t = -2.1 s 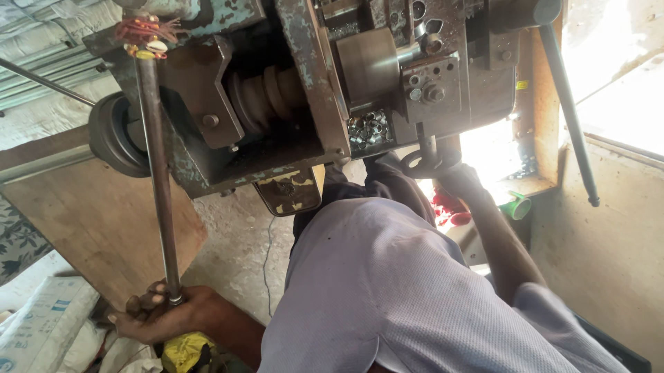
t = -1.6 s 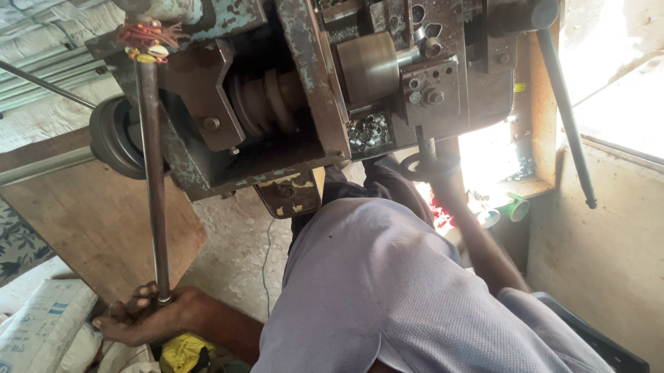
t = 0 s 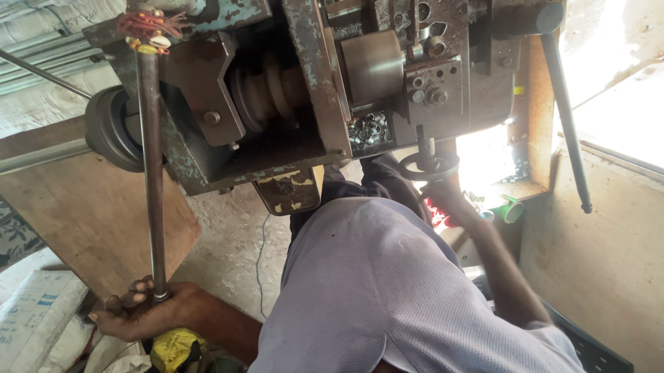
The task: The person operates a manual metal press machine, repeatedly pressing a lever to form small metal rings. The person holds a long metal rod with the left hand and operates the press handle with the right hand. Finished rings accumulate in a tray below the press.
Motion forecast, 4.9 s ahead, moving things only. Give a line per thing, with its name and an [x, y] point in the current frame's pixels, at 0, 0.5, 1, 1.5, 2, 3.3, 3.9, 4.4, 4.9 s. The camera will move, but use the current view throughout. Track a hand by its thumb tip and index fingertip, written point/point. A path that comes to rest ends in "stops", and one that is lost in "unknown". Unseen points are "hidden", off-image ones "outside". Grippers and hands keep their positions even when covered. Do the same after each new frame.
right hand: [427, 183]/[420, 186] [392, 175]/[394, 167] [423, 171]/[414, 173] [472, 154]/[443, 174] [412, 162]/[413, 166] [442, 169]/[428, 178] [461, 155]/[438, 173] [430, 175]/[424, 180] [400, 164]/[404, 162]

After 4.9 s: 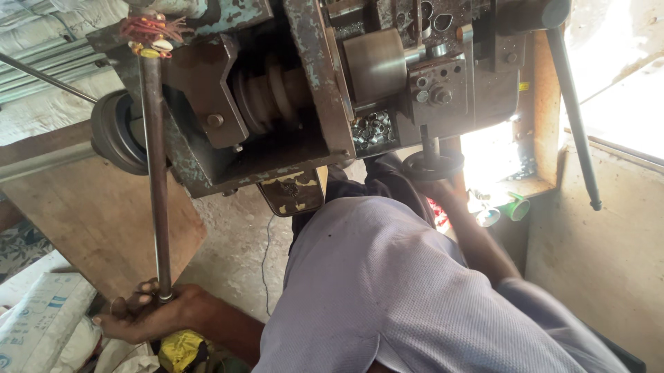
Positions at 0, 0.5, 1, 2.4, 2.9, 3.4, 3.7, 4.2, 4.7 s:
right hand: [404, 164]/[408, 163] [413, 170]/[412, 168] [478, 153]/[447, 159] [435, 179]/[435, 172] [461, 166]/[438, 177] [474, 153]/[447, 174] [407, 162]/[407, 160] [413, 165]/[415, 157] [430, 167]/[430, 166]

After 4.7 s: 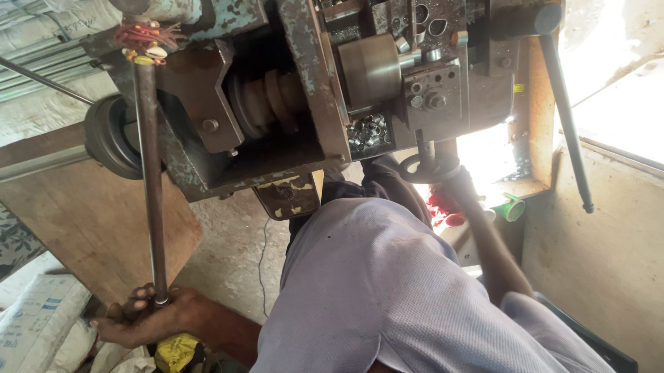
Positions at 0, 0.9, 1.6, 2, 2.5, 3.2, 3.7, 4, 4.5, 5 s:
right hand: [428, 170]/[428, 169] [454, 160]/[436, 177] [404, 174]/[407, 168] [422, 180]/[418, 178] [456, 167]/[434, 176] [453, 161]/[434, 172] [421, 184]/[418, 185] [411, 165]/[416, 161] [410, 167]/[409, 159] [473, 158]/[440, 172]

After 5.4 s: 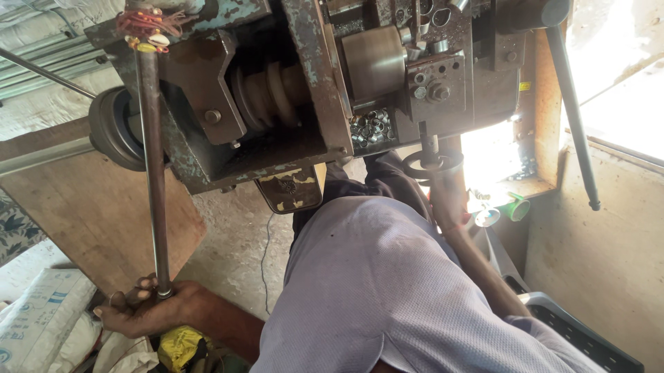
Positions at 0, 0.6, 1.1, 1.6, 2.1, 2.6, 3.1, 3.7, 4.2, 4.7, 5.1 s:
left hand: [98, 315]/[119, 296] [95, 317]/[123, 298] [94, 318]/[120, 299] [96, 317]/[122, 298] [98, 316]/[122, 297] [94, 313]/[121, 295] [94, 320]/[118, 299] [98, 316]/[122, 297] [98, 318]/[122, 298] [96, 314]/[119, 295] [106, 317]/[133, 297]
right hand: [428, 170]/[423, 165] [402, 167]/[405, 163] [440, 169]/[435, 165] [468, 160]/[441, 169] [451, 161]/[435, 169] [432, 179]/[426, 179] [398, 174]/[401, 172] [457, 166]/[437, 177] [482, 153]/[446, 166] [443, 166]/[438, 164] [422, 159]/[424, 158]

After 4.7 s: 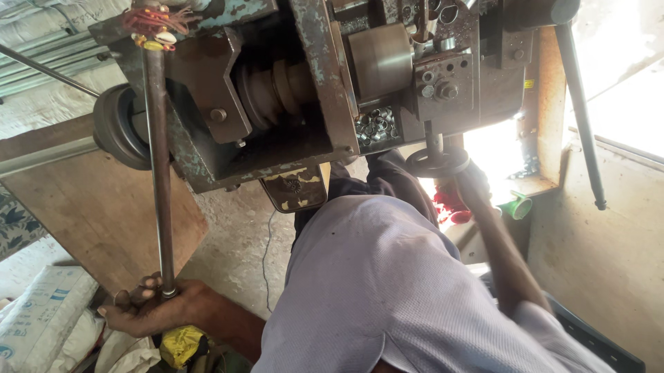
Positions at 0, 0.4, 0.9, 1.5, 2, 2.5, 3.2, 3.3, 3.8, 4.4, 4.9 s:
left hand: [103, 313]/[126, 294] [113, 317]/[139, 297] [105, 315]/[129, 297] [107, 314]/[131, 296] [105, 316]/[127, 295] [111, 316]/[137, 298] [104, 318]/[128, 299] [104, 317]/[128, 298] [107, 316]/[131, 297] stops
right hand: [447, 166]/[442, 164] [427, 159]/[429, 158] [429, 161]/[428, 163] [486, 154]/[449, 161] [407, 166]/[407, 162] [411, 167]/[415, 158] [420, 166]/[419, 163] [433, 168]/[428, 170] [486, 153]/[451, 161] [437, 162]/[432, 165] [425, 162]/[426, 157]

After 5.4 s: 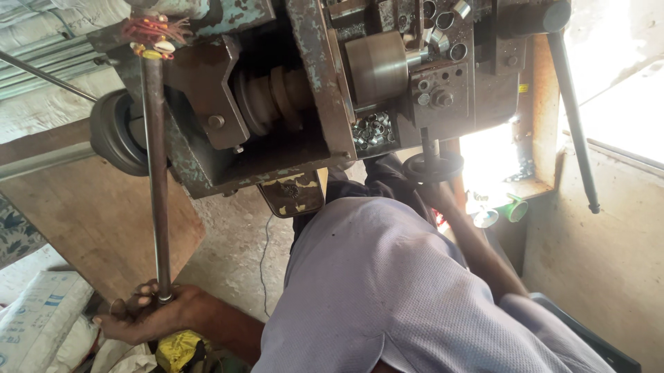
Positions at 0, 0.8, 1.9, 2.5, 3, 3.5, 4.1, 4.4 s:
right hand: [414, 170]/[413, 162] [474, 153]/[444, 169] [409, 178]/[409, 165] [459, 163]/[438, 170] [479, 152]/[448, 172] [441, 164]/[430, 170] [404, 165]/[406, 155] [424, 162]/[422, 159]

